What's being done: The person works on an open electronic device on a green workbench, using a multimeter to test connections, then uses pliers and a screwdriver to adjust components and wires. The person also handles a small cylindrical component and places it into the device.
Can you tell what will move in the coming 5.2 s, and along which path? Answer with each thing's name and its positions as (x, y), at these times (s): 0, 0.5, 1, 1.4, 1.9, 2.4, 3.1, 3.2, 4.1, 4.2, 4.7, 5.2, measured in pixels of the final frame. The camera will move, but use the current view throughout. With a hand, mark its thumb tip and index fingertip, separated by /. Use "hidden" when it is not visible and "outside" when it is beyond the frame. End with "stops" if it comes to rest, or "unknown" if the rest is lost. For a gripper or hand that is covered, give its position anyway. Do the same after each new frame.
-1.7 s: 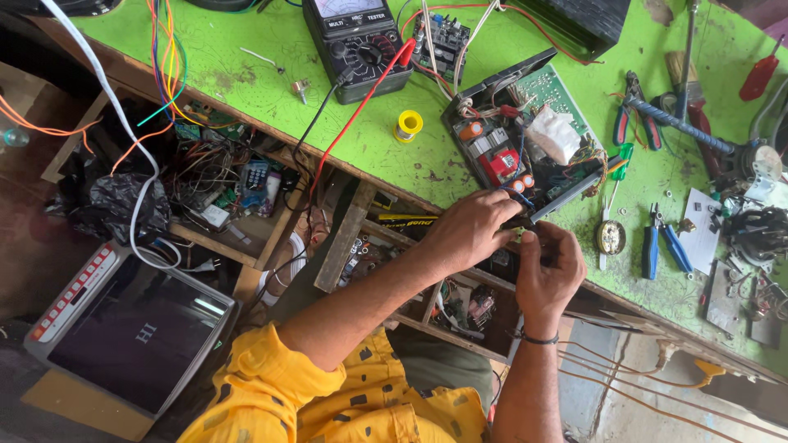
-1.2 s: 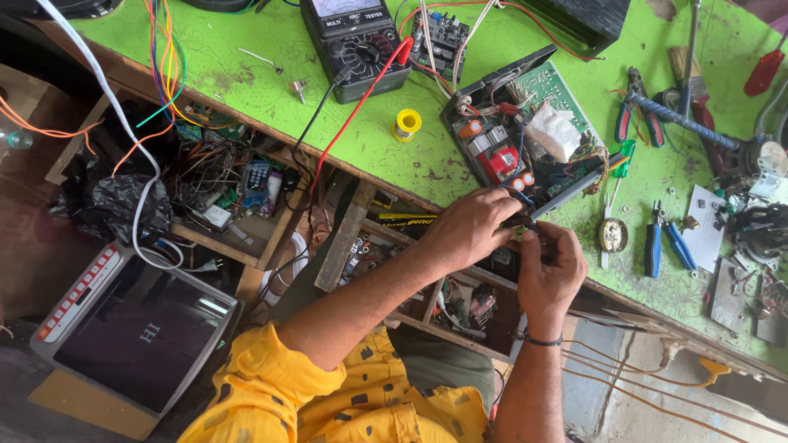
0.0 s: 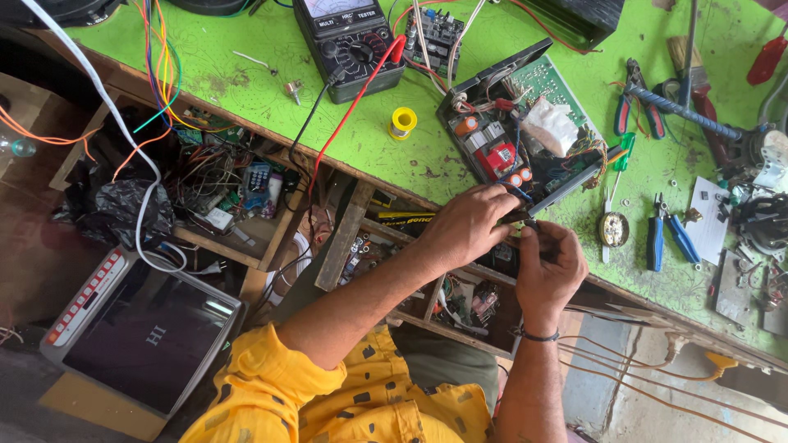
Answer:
small black cylindrical component: (527, 220) (526, 220) (528, 222) (527, 221) (524, 224) (520, 225) (516, 232) (518, 234) (512, 244) (511, 242) (513, 240) (514, 247)
left hand: (512, 231)/(515, 204) (511, 231)/(514, 203) (510, 232)/(513, 207) (507, 230)/(510, 212) (521, 238)/(510, 205) (530, 231)/(507, 209) (453, 367)/(448, 339) (449, 376)/(446, 349) (420, 338)/(424, 321) (420, 337)/(424, 320) stops
right hand: (528, 228)/(540, 226) (526, 229)/(538, 226) (527, 230)/(538, 229) (525, 231)/(536, 229) (533, 239)/(535, 223) (537, 239)/(531, 222) (513, 233)/(524, 225) (510, 236)/(521, 228) (501, 242)/(520, 238) (502, 241)/(519, 238) (513, 234)/(517, 246) (506, 242)/(513, 245)

